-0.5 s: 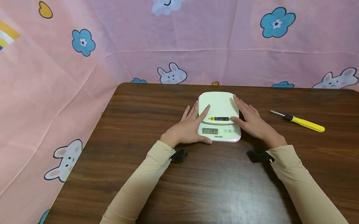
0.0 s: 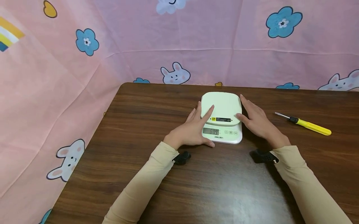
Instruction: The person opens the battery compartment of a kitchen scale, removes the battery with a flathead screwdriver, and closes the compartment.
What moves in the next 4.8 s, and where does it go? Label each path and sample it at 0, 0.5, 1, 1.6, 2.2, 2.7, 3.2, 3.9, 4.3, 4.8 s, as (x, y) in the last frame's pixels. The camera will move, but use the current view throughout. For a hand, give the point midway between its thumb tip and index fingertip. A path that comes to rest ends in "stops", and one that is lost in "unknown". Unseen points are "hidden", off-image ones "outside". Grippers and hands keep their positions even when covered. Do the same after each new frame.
left hand: (208, 124) (208, 124) (207, 124) (205, 123) (203, 122) (202, 120) (202, 120) (197, 116) (198, 118) (197, 120)

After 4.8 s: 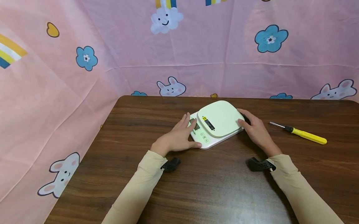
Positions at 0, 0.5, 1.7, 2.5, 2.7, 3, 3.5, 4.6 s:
white kitchen scale: (217, 124) (217, 125) (214, 123) (213, 125) (213, 124) (213, 125) (214, 121) (218, 113)
left hand: (193, 130) (195, 132) (195, 130) (194, 130) (193, 130) (190, 129) (191, 123) (184, 111)

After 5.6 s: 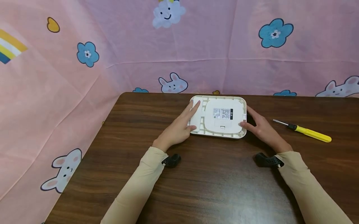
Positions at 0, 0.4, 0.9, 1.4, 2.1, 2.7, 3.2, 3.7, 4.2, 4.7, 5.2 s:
small white battery cover: (223, 124) (223, 125) (221, 125) (221, 126) (226, 123) (251, 116) (254, 125) stops
yellow-handled flathead screwdriver: (303, 130) (303, 130) (303, 130) (303, 130) (303, 130) (303, 130) (297, 127) (276, 121) (253, 115) (246, 115) (247, 115)
left hand: (192, 114) (196, 119) (198, 123) stops
right hand: (235, 112) (233, 111) (214, 123) (215, 123) (220, 121) (247, 113) (280, 123) unknown

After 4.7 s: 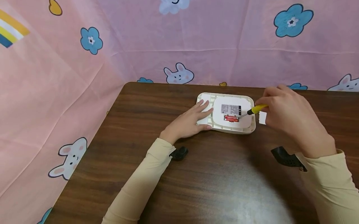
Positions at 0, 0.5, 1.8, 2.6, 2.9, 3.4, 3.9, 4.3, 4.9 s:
yellow-handled flathead screwdriver: (257, 109) (258, 109) (269, 116) (269, 113) (267, 114) (262, 113) (251, 110) (263, 113) (269, 120)
right hand: (258, 108) (259, 107) (263, 118) (264, 113) (263, 115) (261, 114) (257, 108) (261, 114) (263, 121)

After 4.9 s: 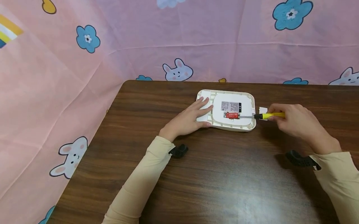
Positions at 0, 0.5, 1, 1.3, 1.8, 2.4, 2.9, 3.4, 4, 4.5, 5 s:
yellow-handled flathead screwdriver: (268, 116) (272, 115) (283, 108) (288, 108) (290, 109) stops
right hand: (262, 117) (266, 116) (279, 110) (286, 109) (287, 110) (271, 104) (242, 113) (237, 115) (241, 114) (239, 115) (243, 116)

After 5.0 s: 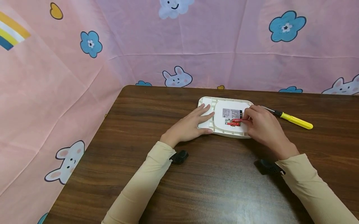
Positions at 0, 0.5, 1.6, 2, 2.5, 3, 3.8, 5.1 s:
red battery: (238, 120) (240, 119) (243, 118) (251, 115) (261, 114) (261, 114) (261, 115) hidden
right hand: (242, 122) (241, 121) (241, 120) (248, 117) (257, 117) (257, 117) (257, 115) (229, 121)

